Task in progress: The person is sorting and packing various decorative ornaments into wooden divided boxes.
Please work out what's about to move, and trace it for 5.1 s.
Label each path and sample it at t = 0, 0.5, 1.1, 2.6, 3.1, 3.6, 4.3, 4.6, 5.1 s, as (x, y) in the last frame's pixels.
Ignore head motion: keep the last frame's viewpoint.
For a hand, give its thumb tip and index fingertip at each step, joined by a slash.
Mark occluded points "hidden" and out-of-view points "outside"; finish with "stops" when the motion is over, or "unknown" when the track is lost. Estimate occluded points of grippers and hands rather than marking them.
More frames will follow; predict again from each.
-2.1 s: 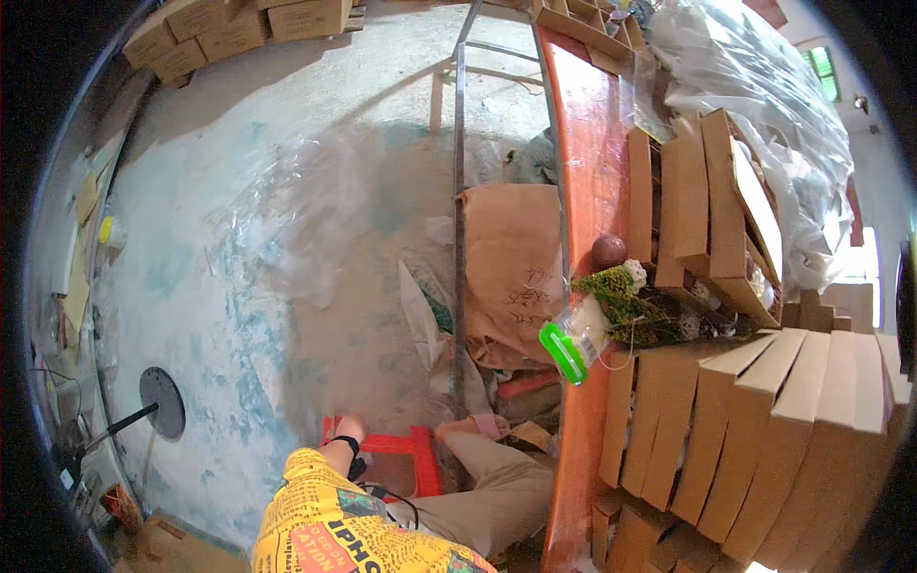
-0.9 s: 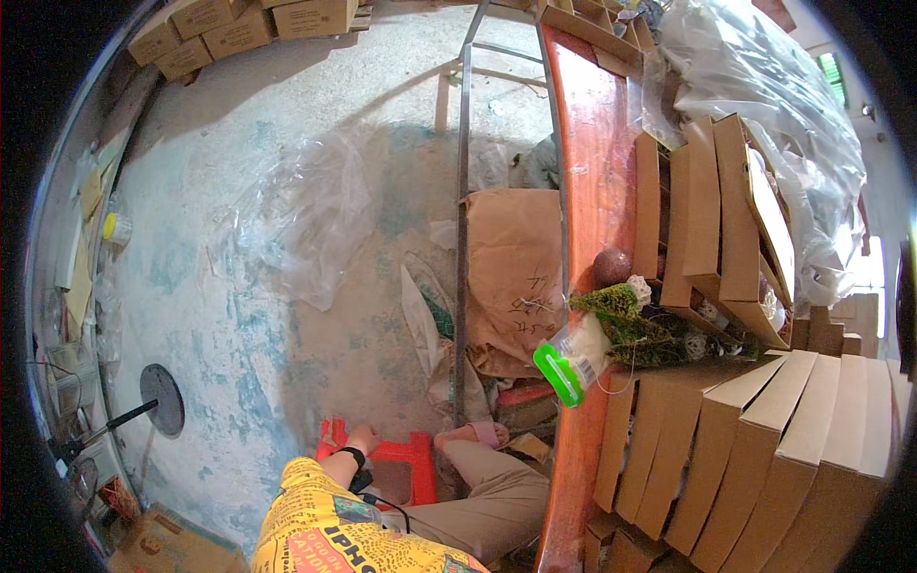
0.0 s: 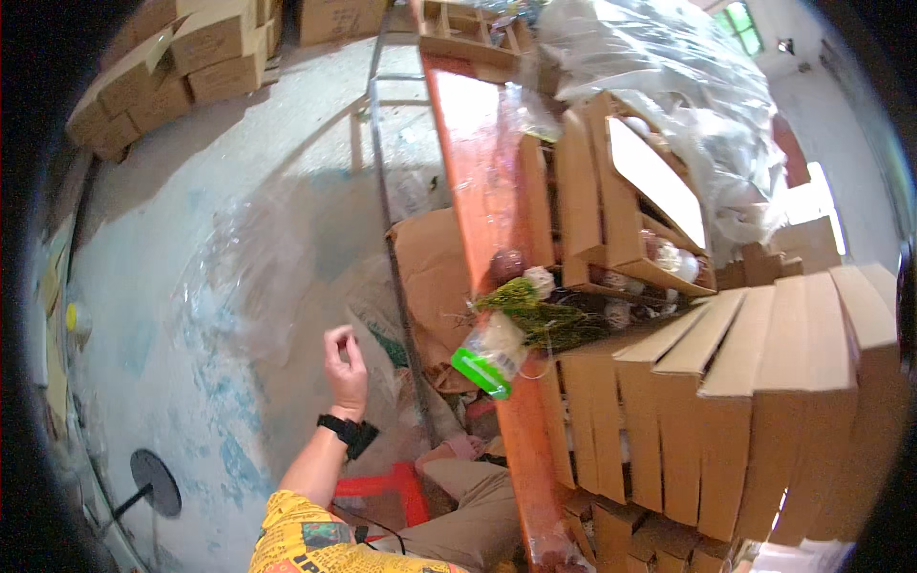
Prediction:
flat shiny smartphone: (655, 179) (655, 179) (661, 200) hidden hidden hidden hidden hidden hidden
divided cardboard box of ornaments: hidden hidden hidden (712, 478) (709, 468) (738, 491) outside outside (601, 568)
divided cardboard box of ornaments: hidden hidden hidden (640, 510) (645, 504) (672, 539) outside outside outside
left hand: (349, 337)/(350, 333) (564, 140)/(577, 146) (608, 156)/(614, 147) (584, 486)/(592, 468) (648, 503)/(644, 461) (683, 551)/(685, 493) outside/(622, 567) outside/(581, 566) outside
right hand: outside/(545, 571) outside/(537, 570) outside/(542, 570) outside (651, 567)/(654, 536) outside/(683, 555) outside outside outside

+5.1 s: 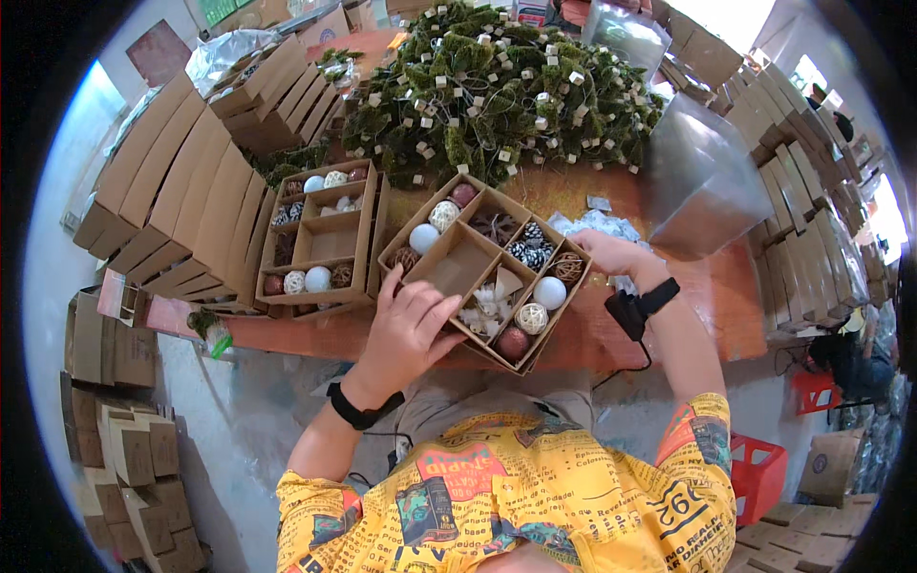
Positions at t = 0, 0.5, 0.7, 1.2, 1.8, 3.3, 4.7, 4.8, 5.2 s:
divided cardboard box of ornaments: (484, 286) (479, 306) (477, 315) (472, 337) stops
bunch of mini green tree ornaments: hidden hidden hidden (482, 154) (472, 91) (541, 98) (568, 73) (569, 74) (576, 80)
left hand: (452, 340)/(457, 298) (480, 345)/(469, 313) (484, 339)/(465, 306) (492, 172)/(481, 148) (492, 104)/(485, 103) (557, 115)/(544, 107) (581, 90)/(577, 89) (580, 94)/(576, 88) (588, 101)/(587, 93)
right hand: (566, 266)/(553, 265) (578, 97)/(582, 76) (555, 69)/(558, 41) (550, 125)/(551, 110) (556, 164)/(572, 156) (655, 151)/(651, 138) (551, 152)/(549, 136) (556, 152)/(558, 138) (561, 146)/(570, 140)

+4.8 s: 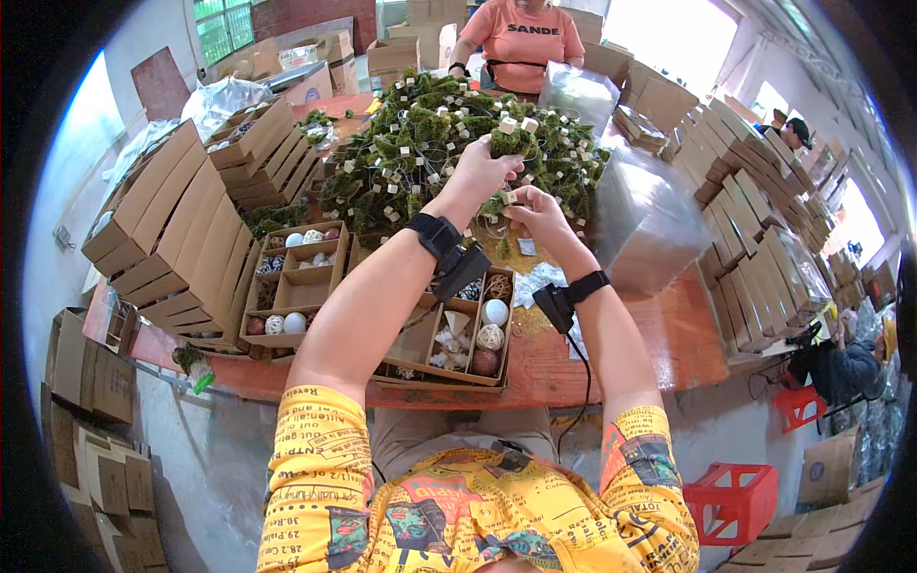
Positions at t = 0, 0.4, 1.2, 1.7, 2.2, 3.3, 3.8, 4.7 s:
bunch of mini green tree ornaments: (512, 140) (517, 145) (480, 138) (495, 154) (470, 188) (417, 322) (407, 335) (407, 334)
mini green tree ornament: (497, 205) (504, 209) (521, 232) (531, 247) (531, 247) (529, 244) (498, 235) (411, 214)
left hand: (521, 158)/(518, 152) (526, 163)/(527, 156) (492, 149)/(494, 149) (500, 170)/(504, 172) (456, 188)/(458, 176) (419, 352)/(423, 336) (416, 339)/(418, 317) (412, 224)/(425, 216)
right hand: (504, 212)/(506, 199) (510, 206)/(518, 200) (523, 212)/(523, 213) (527, 154)/(524, 151) (472, 183)/(471, 178) (542, 250)/(536, 240) (558, 233)/(563, 233) (419, 226)/(411, 208)

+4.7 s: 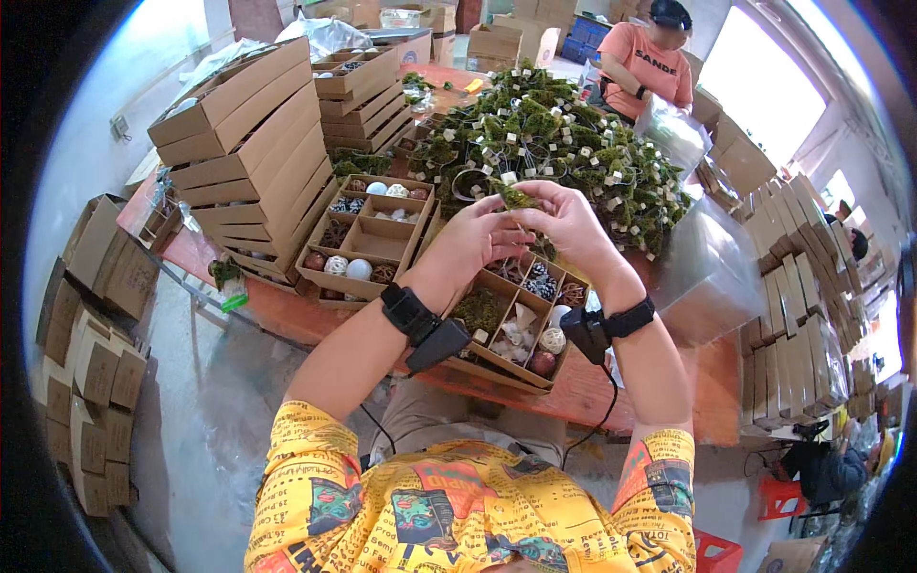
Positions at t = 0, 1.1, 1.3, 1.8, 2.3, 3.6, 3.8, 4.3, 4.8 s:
mini green tree ornament: (513, 199) (488, 205) (488, 211) (514, 207) (474, 289) (483, 308) (485, 300) stops
small white desiccant packet: hidden hidden hidden hidden hidden hidden hidden (631, 339) (539, 297)
left hand: (509, 209)/(521, 205) (474, 206)/(476, 200) (476, 215)/(478, 207) (464, 238)/(463, 236) (439, 260)/(440, 253) (467, 330)/(485, 294) (476, 341)/(490, 296) (465, 360)/(494, 318) (466, 353)/(487, 316)
right hand: (516, 212)/(510, 193) (495, 224)/(494, 190) (486, 223)/(485, 200) (517, 210)/(523, 188) (481, 287)/(475, 263) (517, 293)/(507, 259) (617, 291)/(619, 287) (628, 352)/(625, 342) (562, 299)/(551, 292)

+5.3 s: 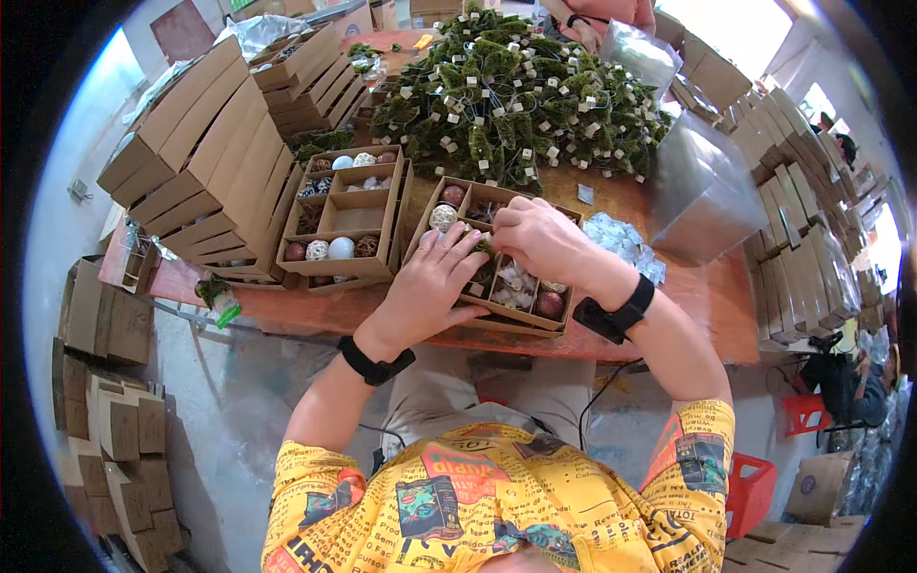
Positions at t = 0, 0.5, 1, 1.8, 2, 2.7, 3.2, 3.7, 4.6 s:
clear plastic box lid: hidden hidden (702, 165) (714, 161) (710, 157) (665, 119) (498, 222) (496, 243) (492, 246)
right hand: (508, 251)/(501, 247) (628, 158)/(626, 145) (706, 165)/(703, 176) (708, 163)/(707, 176) (698, 163)/(700, 174) (763, 100)/(744, 113) (565, 166)/(563, 185) (568, 215)/(562, 214) (545, 205)/(540, 191)

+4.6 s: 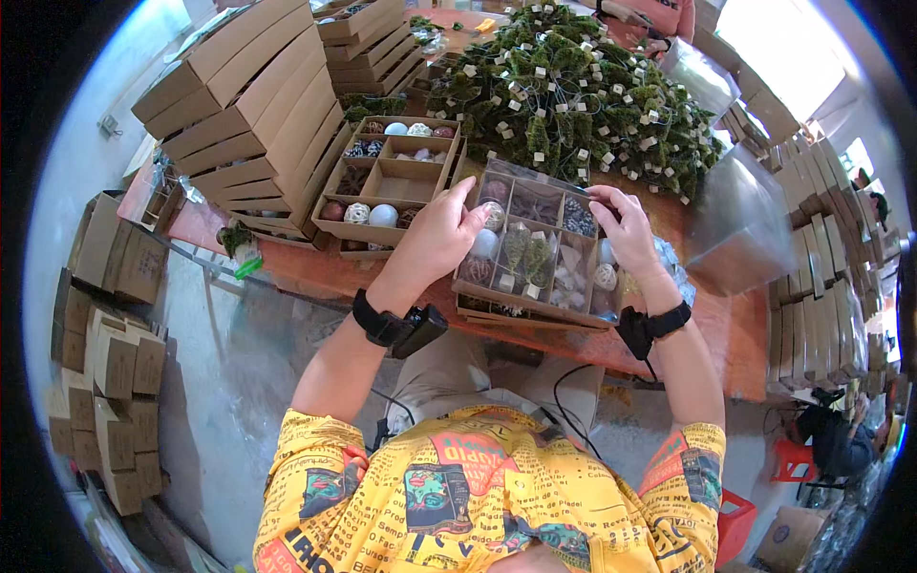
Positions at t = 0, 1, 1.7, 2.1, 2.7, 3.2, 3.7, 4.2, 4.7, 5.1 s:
divided cardboard box of ornaments: (536, 246) (538, 252) (537, 249) (538, 251) (560, 245) (705, 327) (748, 341) (750, 323) stops
bunch of mini green tree ornaments: (526, 261) (526, 261) (526, 261) (526, 261) (526, 261) (710, 333) hidden hidden hidden hidden
mini green tree ornament: (527, 249) (527, 249) (527, 249) (527, 249) (527, 249) (717, 328) hidden hidden hidden hidden
clear plastic box lid: (537, 239) (539, 244) (538, 243) (539, 246) (559, 242) (708, 325) (751, 339) (751, 321) stops
left hand: (487, 207)/(466, 178) (486, 239)/(466, 209) (488, 198)/(479, 193) (487, 199)/(486, 205) (491, 189)/(484, 164) (543, 281)/(541, 238) (521, 297)/(517, 257) (519, 300)/(513, 260) (527, 303)/(514, 263) (517, 299)/(516, 261)
right hand: (595, 208)/(592, 193) (582, 210)/(586, 193) (580, 210)/(581, 194) (582, 205)/(587, 204) (641, 204)/(626, 197) (765, 362)/(755, 346) (766, 382)/(760, 384) (753, 305)/(767, 307) unknown

